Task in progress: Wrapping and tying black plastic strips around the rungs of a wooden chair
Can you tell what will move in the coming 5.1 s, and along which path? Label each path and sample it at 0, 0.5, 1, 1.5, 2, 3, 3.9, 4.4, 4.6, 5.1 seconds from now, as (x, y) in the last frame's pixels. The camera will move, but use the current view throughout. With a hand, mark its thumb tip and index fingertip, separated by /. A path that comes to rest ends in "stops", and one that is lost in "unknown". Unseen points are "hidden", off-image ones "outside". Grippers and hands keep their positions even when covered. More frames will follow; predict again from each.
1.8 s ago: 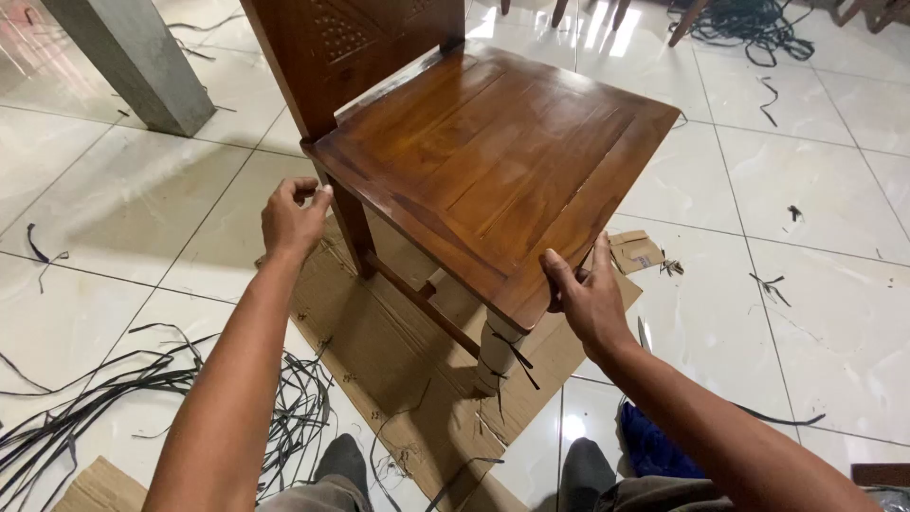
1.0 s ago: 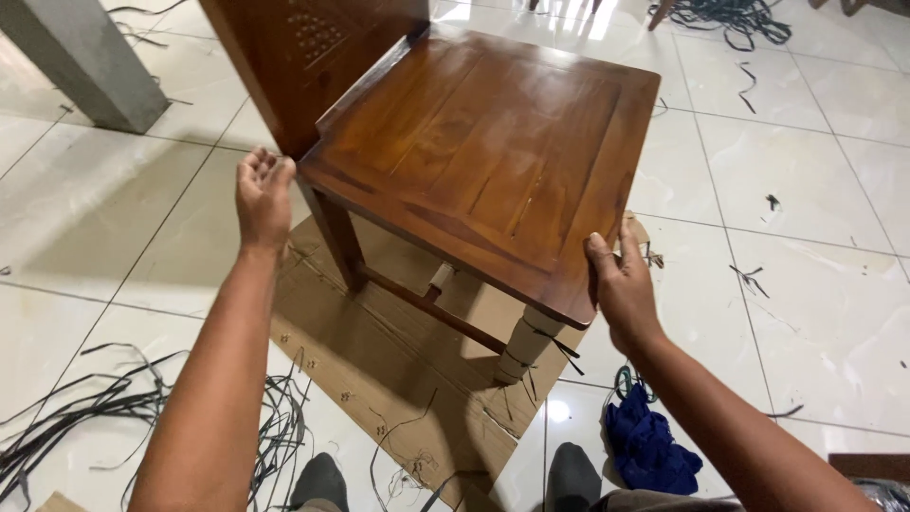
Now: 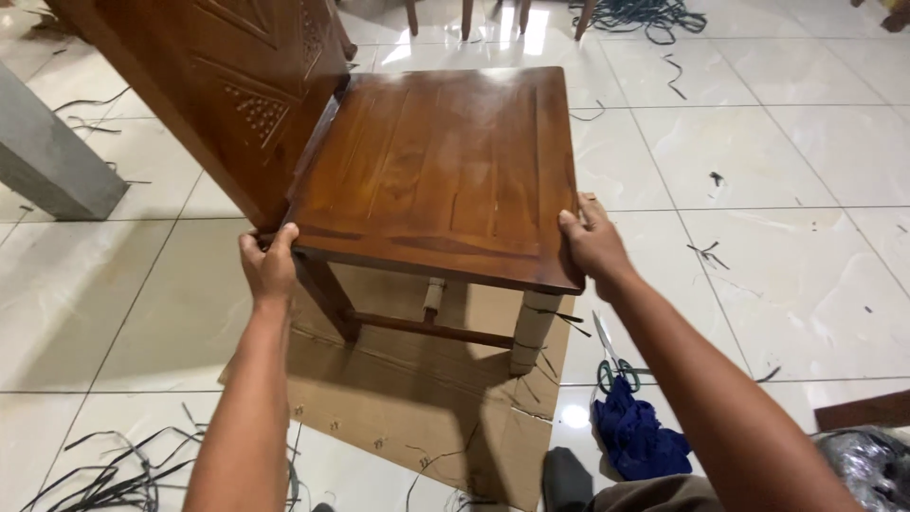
carved brown wooden chair: (412, 178) (415, 181) (401, 189) (396, 202) (378, 197) (384, 186) stops
large flat cardboard sheet: (412, 356) (427, 353) (427, 359) (406, 353) (422, 351) (381, 334) stops
short thin black plastic strip: hidden hidden hidden hidden hidden (540, 223) (540, 223) (542, 229) (536, 243) (519, 299)
left hand: (295, 223)/(271, 228) (298, 214)/(281, 218) (286, 209)/(264, 215) (270, 227)/(272, 226) (277, 246)/(280, 243) (463, 369)/(447, 376) (463, 301)/(456, 304) (484, 284)/(479, 284) (490, 289)/(485, 289) (474, 352)/(468, 367)
right hand: (553, 217)/(569, 197) (569, 213)/(579, 194) (570, 231)/(581, 216) (557, 251)/(572, 232) (560, 211)/(564, 190) (597, 272)/(596, 281) (564, 238)/(567, 232) (570, 257)/(568, 244) (568, 274)/(561, 267) (562, 350)/(558, 359)

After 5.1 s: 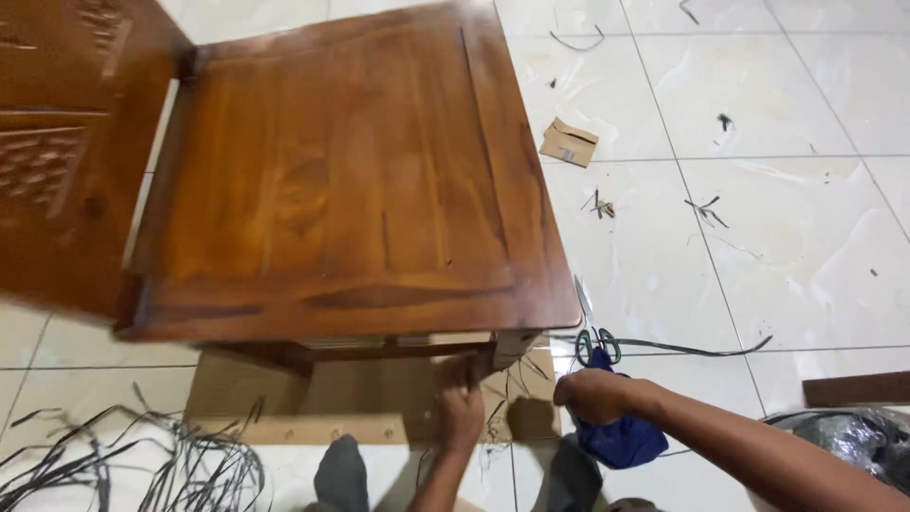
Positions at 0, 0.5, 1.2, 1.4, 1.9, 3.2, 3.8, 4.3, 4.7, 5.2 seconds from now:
short thin black plastic strip: (525, 324) (480, 489) (370, 474) (340, 493) outside outside outside outside outside outside
left hand: (474, 389)/(468, 406) (444, 502)/outside outside/(293, 497) outside outside outside outside outside outside outside
right hand: (575, 404)/(570, 413) (495, 511)/(475, 488) outside outside outside outside outside outside outside outside

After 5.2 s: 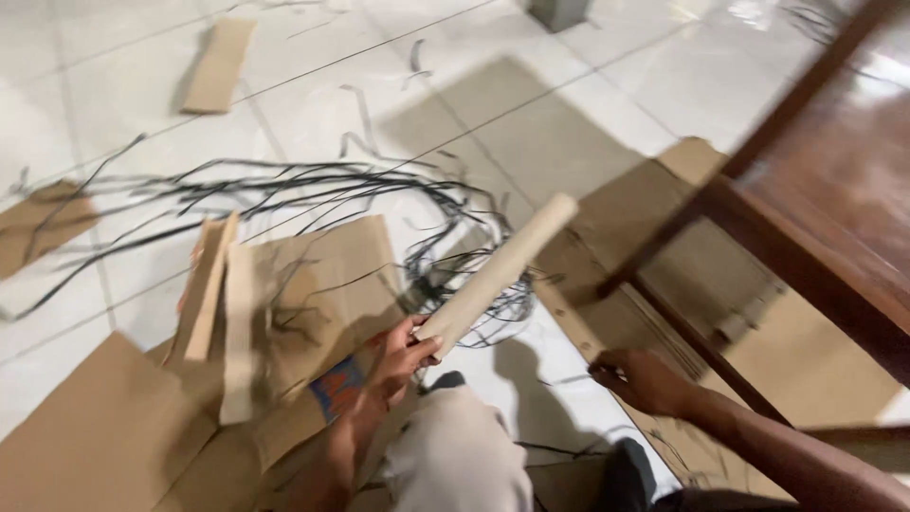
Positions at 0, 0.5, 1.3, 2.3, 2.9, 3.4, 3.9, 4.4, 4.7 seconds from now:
short thin black plastic strip: (572, 380) (726, 364) hidden hidden hidden (716, 375) (729, 399) (688, 434) (676, 470)
rolled plain cardboard sleeve: (495, 277) (687, 328) (724, 417) (690, 348) (685, 342) (712, 336) (719, 355) (684, 353) (691, 353)
left hand: (440, 339)/(430, 318) (538, 345)/(558, 321) (702, 372)/(670, 336) (635, 315)/(596, 315) (621, 306)/(589, 313) (689, 375)/(715, 370) (693, 383)/(717, 375) (690, 390)/(708, 377) (702, 396)/(719, 383)
right hand: (598, 375)/(598, 376) (716, 346)/(706, 365) (700, 413)/(703, 425) (710, 397)/(720, 393) (705, 385)/(712, 370) (710, 387)/(720, 379) (742, 429)/(742, 430) (690, 484)/(686, 488) outside

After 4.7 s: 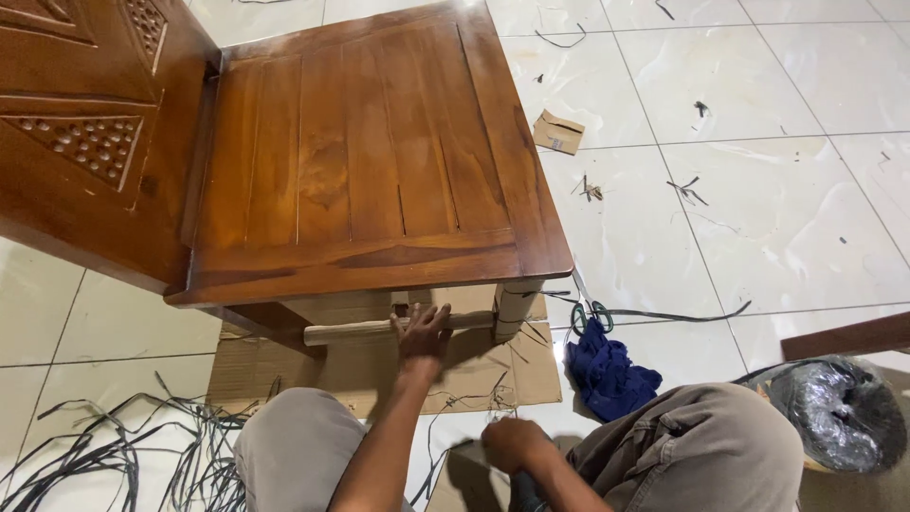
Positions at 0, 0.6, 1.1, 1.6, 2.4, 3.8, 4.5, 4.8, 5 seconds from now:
short thin black plastic strip: (483, 397) (481, 368) (464, 336) (469, 346) (474, 340) (466, 321) (467, 338) stops
left hand: (450, 327)/(449, 306) (456, 329)/(457, 315) (459, 332)/(456, 314) (469, 315)/(458, 304) (469, 313)/(447, 311) (461, 333)/(463, 318) (467, 318)/(466, 313) (468, 320)/(467, 310) (465, 328)/(473, 315)
right hand: (497, 449)/(499, 452) (487, 382)/(475, 385) (478, 336)/(473, 345) (476, 324)/(468, 340) (478, 355)/(474, 356) (473, 322)/(471, 309) (473, 345)/(469, 342) stops

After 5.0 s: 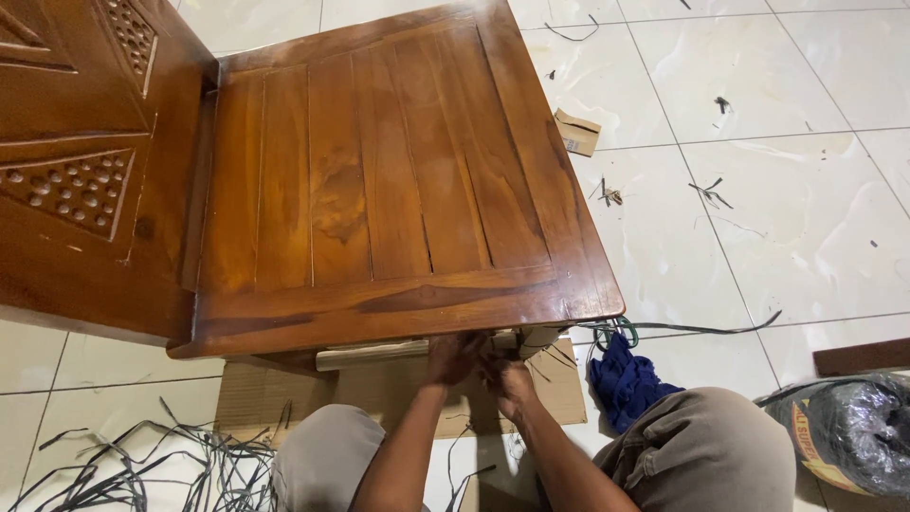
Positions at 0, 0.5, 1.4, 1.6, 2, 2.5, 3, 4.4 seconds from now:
left hand: (478, 344)/(485, 330) (487, 339)/(483, 329) (484, 337)/(479, 336) (486, 338)/(479, 335) (488, 346)/(474, 341) (485, 337)/(475, 334) (482, 337)/(479, 334) (485, 352)/(487, 352)
right hand: (487, 363)/(486, 357) (490, 361)/(485, 360) (501, 374)/(503, 372) (500, 375)/(504, 373) (504, 376)/(497, 368) (497, 383)/(491, 372) (497, 385)/(495, 375) (493, 369)/(492, 358)

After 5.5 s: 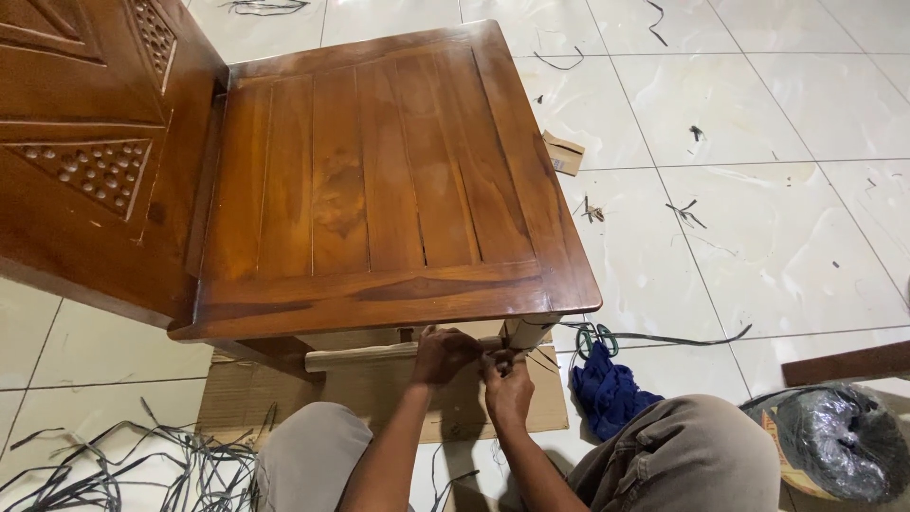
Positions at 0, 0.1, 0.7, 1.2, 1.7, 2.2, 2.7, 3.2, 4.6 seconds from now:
left hand: (479, 356)/(479, 352) (478, 356)/(479, 352) (480, 352)/(478, 349) (482, 354)/(476, 343) (480, 353)/(478, 347) (477, 343)/(474, 339) (469, 335)/(467, 338) (470, 333)/(470, 332) (471, 331)/(466, 327)
right hand: (486, 360)/(494, 364) (486, 360)/(495, 368) (485, 361)/(485, 356) (486, 361)/(479, 356) (487, 359)/(481, 354) (485, 366)/(483, 366) (490, 380)/(491, 375) (483, 364)/(477, 366) (485, 367)/(479, 364)

